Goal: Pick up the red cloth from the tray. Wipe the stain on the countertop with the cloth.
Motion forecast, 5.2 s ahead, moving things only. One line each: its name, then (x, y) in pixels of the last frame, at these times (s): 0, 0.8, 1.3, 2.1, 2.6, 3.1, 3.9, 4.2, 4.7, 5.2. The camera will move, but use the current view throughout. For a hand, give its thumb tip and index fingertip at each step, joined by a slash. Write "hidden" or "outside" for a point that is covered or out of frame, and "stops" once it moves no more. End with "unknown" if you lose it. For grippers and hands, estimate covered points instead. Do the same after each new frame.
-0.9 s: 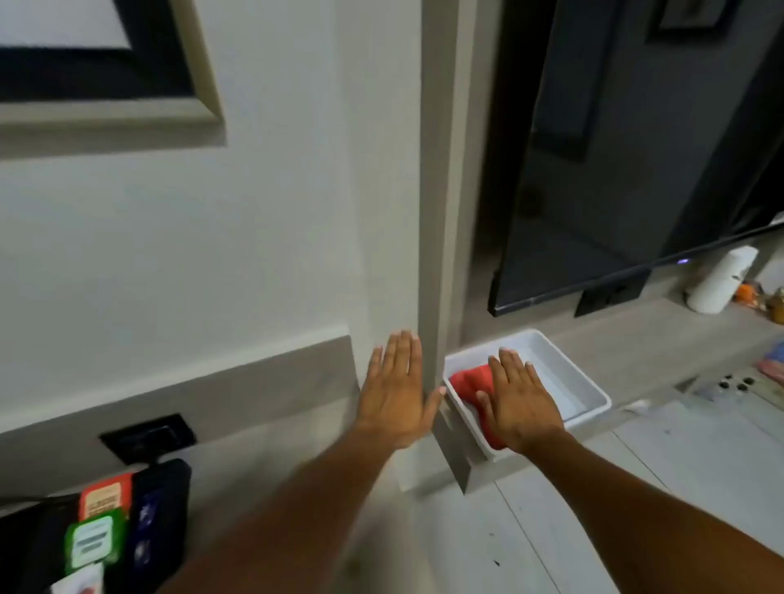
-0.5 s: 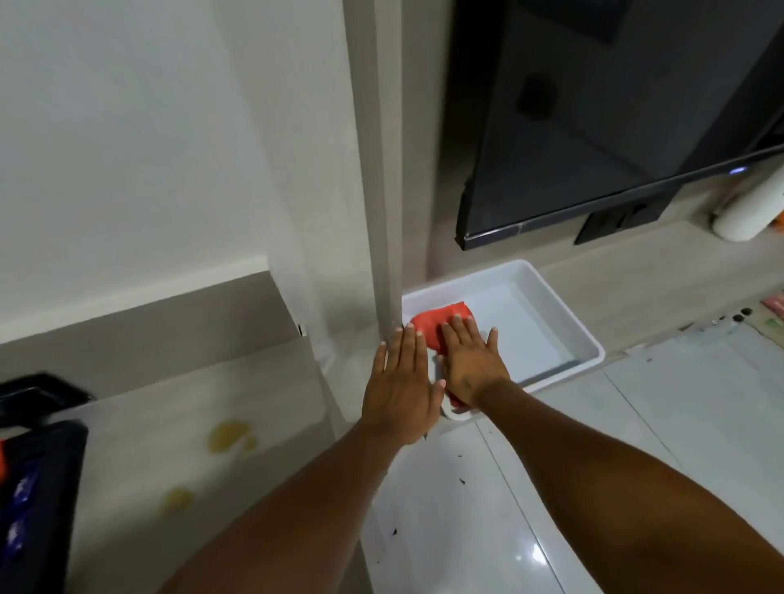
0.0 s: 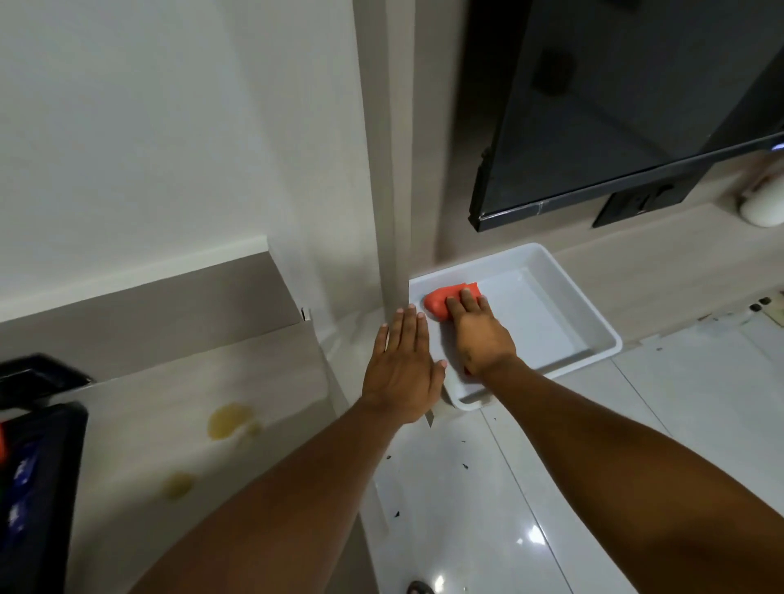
red cloth: (451, 309) (288, 567) outside (323, 574) (307, 438) (273, 396) (207, 411) (189, 411) (177, 470) (181, 515)
left hand: (441, 357)/(419, 314) outside outside outside outside outside outside outside outside outside
right hand: (448, 345)/(448, 295) outside/(287, 556) outside (283, 587)/(296, 521) (271, 442)/(283, 399) (240, 405)/(240, 378) (181, 436)/(170, 414) (155, 434)/(141, 411) (138, 499)/(121, 470) (137, 548)/(126, 508)

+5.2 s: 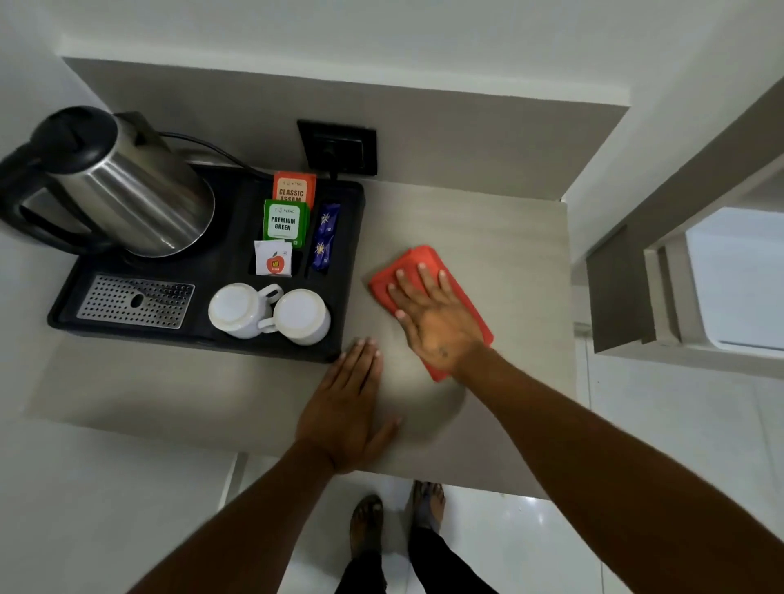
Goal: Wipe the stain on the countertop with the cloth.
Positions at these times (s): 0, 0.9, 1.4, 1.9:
red cloth: (430, 309) (452, 365) (428, 378) (534, 449)
left hand: (398, 412)/(376, 350) (396, 418)/(373, 353) (346, 439)/(341, 380) (345, 433)/(342, 379)
right hand: (405, 313)/(396, 283) (423, 358)/(430, 323) (395, 363)/(416, 331) (510, 429)/(529, 396)

